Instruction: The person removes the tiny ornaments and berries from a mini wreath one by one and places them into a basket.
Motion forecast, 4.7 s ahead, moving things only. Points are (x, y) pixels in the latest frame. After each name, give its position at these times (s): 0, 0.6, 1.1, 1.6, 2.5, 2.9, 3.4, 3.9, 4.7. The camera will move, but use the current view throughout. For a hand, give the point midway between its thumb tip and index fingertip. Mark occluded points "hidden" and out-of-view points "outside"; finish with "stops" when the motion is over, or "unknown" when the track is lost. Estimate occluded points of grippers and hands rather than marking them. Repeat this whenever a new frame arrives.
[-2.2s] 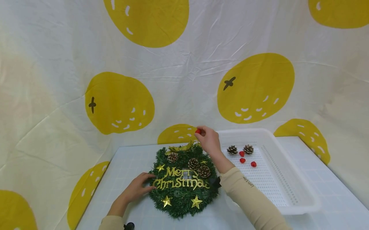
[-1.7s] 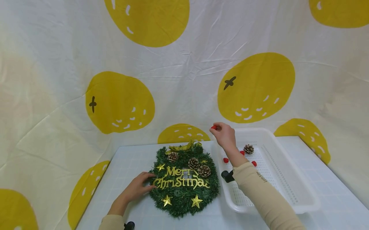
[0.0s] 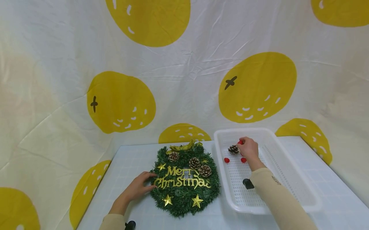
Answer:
small red berry: (241, 142) (239, 146) (239, 157) stops
right hand: (241, 143) (240, 148) (242, 142) (231, 137) (205, 142) (199, 142) (190, 146) (190, 155) (200, 165)

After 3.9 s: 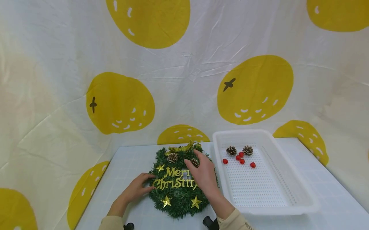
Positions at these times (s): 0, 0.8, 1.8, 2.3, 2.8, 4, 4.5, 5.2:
white-tipped pine cone: hidden (202, 172) (203, 171) (202, 172) (198, 169) (196, 131) (213, 126) (230, 129)
right hand: (189, 155) (198, 166) (201, 169) (200, 170) (195, 166) (192, 129) (207, 123) (227, 127)

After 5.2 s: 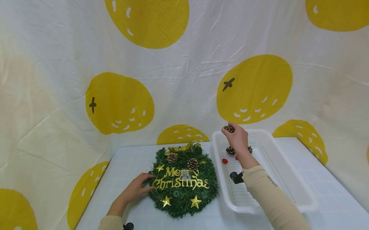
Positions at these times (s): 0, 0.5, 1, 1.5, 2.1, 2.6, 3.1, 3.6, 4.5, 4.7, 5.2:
white-tipped pine cone: (229, 129) (237, 135) (239, 139) (238, 142) (239, 144) stops
right hand: (226, 126) (236, 133) (237, 138) (236, 142) (238, 143) (239, 142) (233, 134) (223, 129) (200, 129) (196, 131) (188, 139)

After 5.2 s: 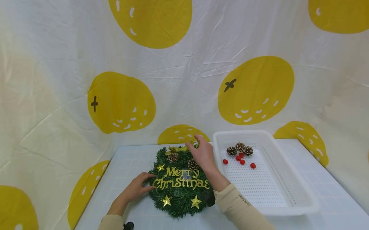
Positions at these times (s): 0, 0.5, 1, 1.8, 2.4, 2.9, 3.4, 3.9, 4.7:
white-tipped pine cone: (193, 165) hidden hidden (192, 163) (193, 164) (192, 162) (191, 156) (195, 143) (210, 130)
right hand: (189, 139) (185, 147) (187, 154) (189, 162) (190, 163) (189, 161) (186, 155) (189, 141) (206, 127)

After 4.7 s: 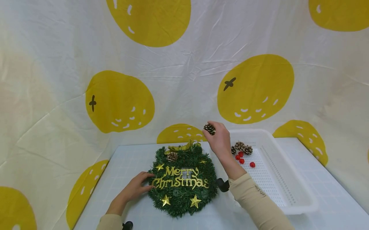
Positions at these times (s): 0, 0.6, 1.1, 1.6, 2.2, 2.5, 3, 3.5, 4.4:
white-tipped pine cone: (209, 129) (222, 130) (227, 137) (226, 143) (224, 147) (224, 147) (224, 153) stops
right hand: (205, 127) (219, 128) (225, 136) (224, 143) (223, 147) (222, 148) (223, 147) (221, 137) (206, 131)

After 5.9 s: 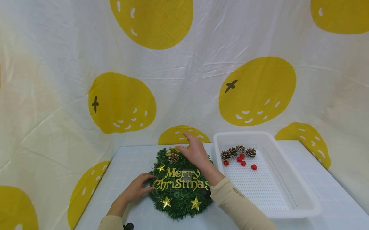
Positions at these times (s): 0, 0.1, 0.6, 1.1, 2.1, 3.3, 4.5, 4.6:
right hand: (178, 140) (177, 141) (174, 146) (171, 152) (170, 158) (169, 159) (169, 156) (169, 155)

